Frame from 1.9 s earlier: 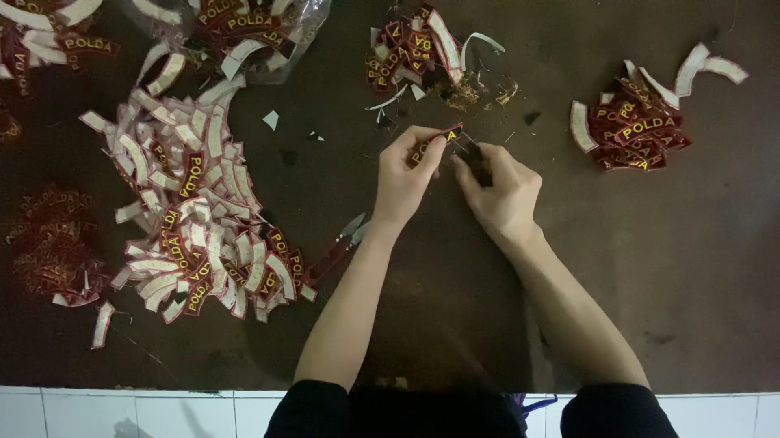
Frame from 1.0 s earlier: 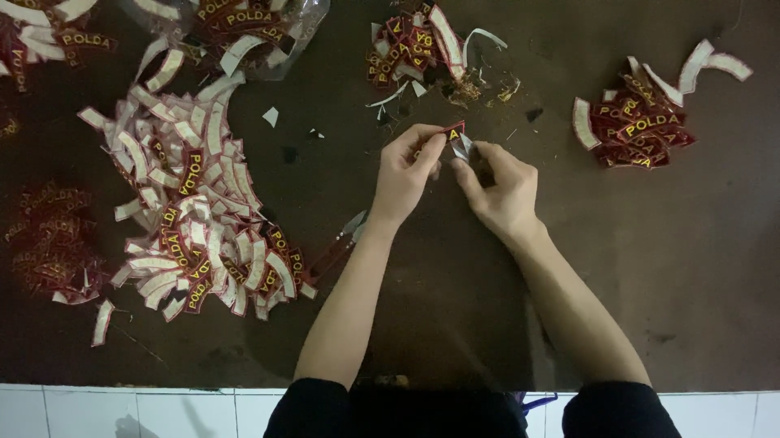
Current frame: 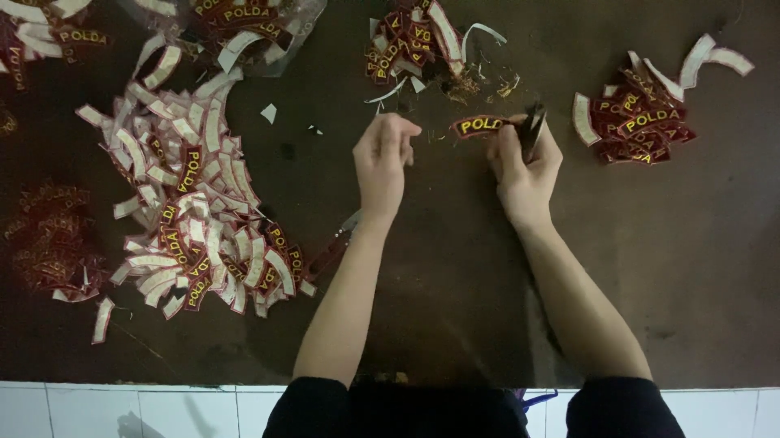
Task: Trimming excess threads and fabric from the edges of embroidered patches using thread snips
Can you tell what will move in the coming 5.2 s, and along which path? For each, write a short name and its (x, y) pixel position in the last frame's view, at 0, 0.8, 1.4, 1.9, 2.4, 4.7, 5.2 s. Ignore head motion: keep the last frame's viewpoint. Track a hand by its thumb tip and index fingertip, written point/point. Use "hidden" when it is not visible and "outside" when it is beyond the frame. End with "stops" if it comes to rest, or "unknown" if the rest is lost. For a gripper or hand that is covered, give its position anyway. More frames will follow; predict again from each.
maroon POLDA patch: (483, 125) (485, 143) (468, 135) (461, 140) (578, 137) hidden (592, 149)
dark-handled thread snips: (531, 131) (533, 134) (515, 138) (509, 139) (646, 139) hidden hidden
left hand: (397, 118)/(419, 130) (462, 146)/(466, 152) (450, 140)/(452, 144) (449, 137)/(452, 139) (447, 154)/(451, 154) unknown
right hand: (506, 127)/(499, 127) (513, 127)/(504, 124) (484, 136)/(483, 141) (483, 141)/(480, 148) (627, 133)/(659, 112) (505, 308)/(505, 315) (558, 362)/(558, 361)

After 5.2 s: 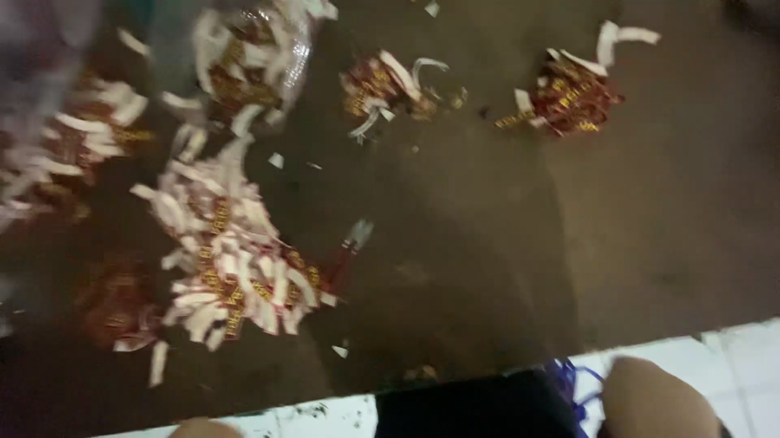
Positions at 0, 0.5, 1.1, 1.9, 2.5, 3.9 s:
maroon POLDA patch: hidden hidden hidden (483, 222) (489, 211) (509, 207)
dark-handled thread snips: hidden (540, 255) (552, 255) (531, 218) (535, 223) (540, 213)
right hand: (638, 389)/(641, 391) (537, 261)/(534, 247) (538, 253)/(534, 247) (500, 224)/(505, 204) (517, 218)/(514, 216) (528, 219)/(544, 203)

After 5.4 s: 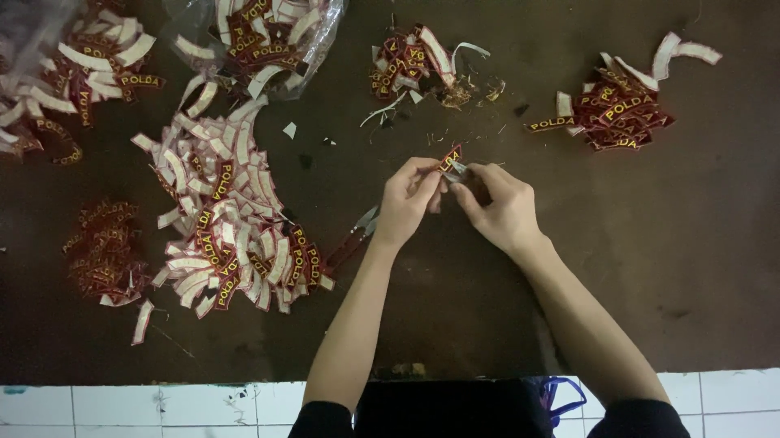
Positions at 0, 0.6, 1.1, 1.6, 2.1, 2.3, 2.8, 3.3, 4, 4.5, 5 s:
maroon POLDA patch: (446, 163) (450, 167) (451, 167) (458, 174) (450, 160) (455, 155) (458, 159) (455, 157) (455, 155) (453, 167) (467, 162)
dark-handled thread snips: (467, 179) (468, 177) (468, 178) (497, 174) (485, 174) (465, 179) (467, 177) (460, 180) (466, 178) (461, 177) (478, 181)
left hand: (436, 175)/(446, 167) (440, 176)/(450, 171) (439, 176)/(450, 169) (449, 174)/(452, 180) (430, 161)/(438, 168) (429, 163)/(437, 162) (435, 167)/(443, 165) (433, 164)/(442, 163) (436, 167)/(441, 165) (440, 174)/(446, 173) (449, 174)/(456, 168)
right hand: (454, 186)/(466, 172) (457, 181)/(467, 172) (457, 184)/(469, 171) (474, 170)/(472, 175) (469, 179)/(488, 162) (452, 185)/(472, 171) (454, 182)/(463, 170) (456, 186)/(464, 178) (455, 183)/(469, 170) (454, 185)/(465, 172) (457, 180)/(465, 182)

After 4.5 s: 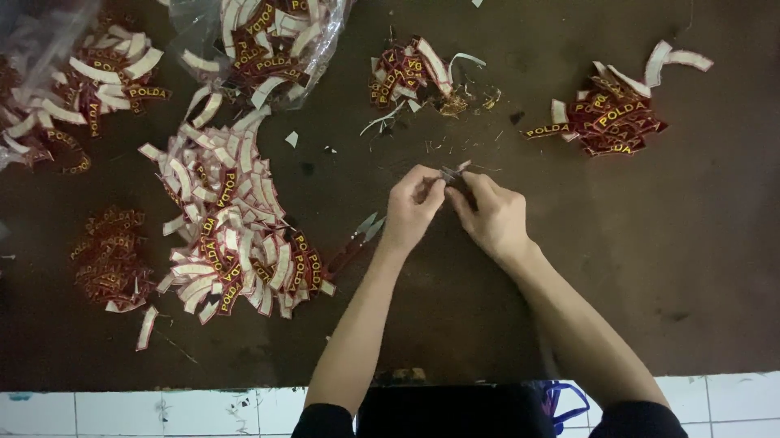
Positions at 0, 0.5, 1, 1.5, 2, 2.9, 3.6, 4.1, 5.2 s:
dark-handled thread snips: (459, 183) (477, 187) (499, 174) (480, 186) (489, 188) (463, 181) (459, 183) (460, 186) (498, 180)
right hand: (452, 190)/(463, 178) (456, 186)/(464, 188) (477, 171)/(471, 177) (467, 188)/(479, 169) (471, 184)/(480, 174) (449, 190)/(465, 176) (454, 189)/(462, 178) (449, 190)/(459, 179) (486, 168)/(478, 176)

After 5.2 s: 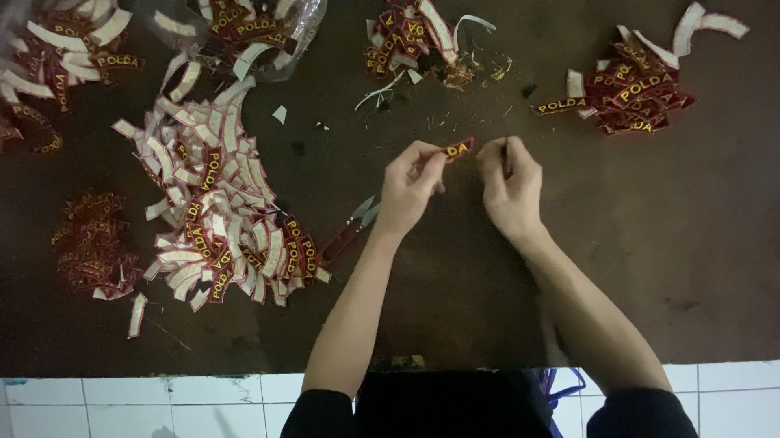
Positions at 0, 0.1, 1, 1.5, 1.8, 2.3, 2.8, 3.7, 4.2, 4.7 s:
dark-handled thread snips: (505, 162) (518, 156) (495, 170) (473, 163) (473, 168) (491, 167) (471, 159) (486, 162) (470, 167) (470, 165)
left hand: (444, 157)/(451, 160) (437, 153)/(445, 153) (443, 158)/(454, 152) (433, 154)/(448, 149) (430, 157)/(447, 151) (441, 164)/(458, 158) (441, 161)/(448, 153) (434, 151)/(443, 153) stops
right hand: (492, 149)/(482, 157) (503, 144)/(493, 152) (475, 166)/(484, 157) (456, 170)/(473, 157) (452, 171)/(466, 158) (470, 162)/(478, 151) (453, 171)/(472, 154) (466, 165)/(487, 151) (454, 172)/(474, 160) (454, 172)/(474, 160)

